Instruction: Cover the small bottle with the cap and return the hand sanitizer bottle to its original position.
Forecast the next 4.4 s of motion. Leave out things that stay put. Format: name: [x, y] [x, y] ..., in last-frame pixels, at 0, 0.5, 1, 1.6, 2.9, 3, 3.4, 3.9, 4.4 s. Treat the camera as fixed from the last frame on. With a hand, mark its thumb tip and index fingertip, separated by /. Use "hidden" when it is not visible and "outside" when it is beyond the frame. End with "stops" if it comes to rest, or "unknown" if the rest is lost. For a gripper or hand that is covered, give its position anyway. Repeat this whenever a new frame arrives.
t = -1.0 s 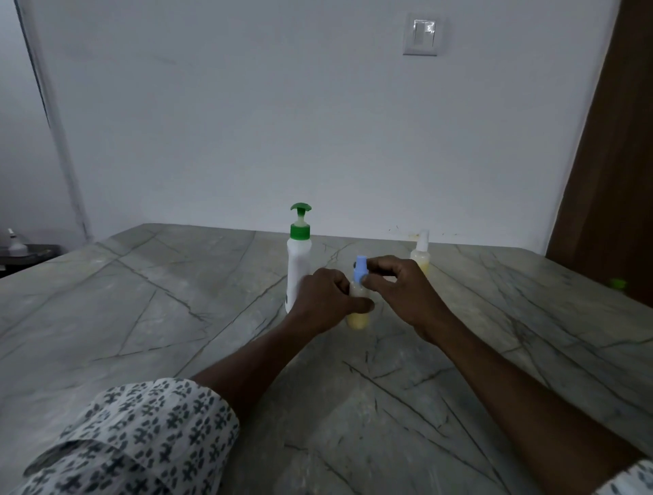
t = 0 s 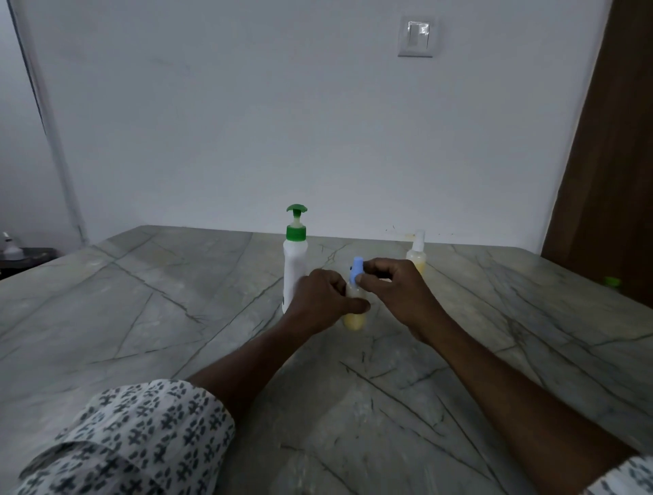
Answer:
small yellow bottle with blue cap: [355, 299] [352, 296] [359, 294] [354, 256] stops
white Dettol bottle with green pump: [295, 266] [295, 266] [295, 266] [295, 266] [301, 266] [300, 265] [303, 263] stops
left hand: [367, 302]/[345, 301] [359, 304]/[348, 297] [341, 295]/[338, 278] [342, 300]/[337, 308] [315, 274]/[292, 254] [311, 277]/[296, 254] [305, 276]/[298, 252] [297, 277]/[304, 253] [305, 290]/[303, 259]
right hand: [359, 275]/[356, 265] [361, 276]/[362, 264] [351, 310]/[365, 300] [348, 269]/[362, 244] [281, 188]/[314, 199] [281, 201]/[308, 202] [289, 208]/[303, 201] [292, 204]/[306, 206] [362, 236]/[376, 254]

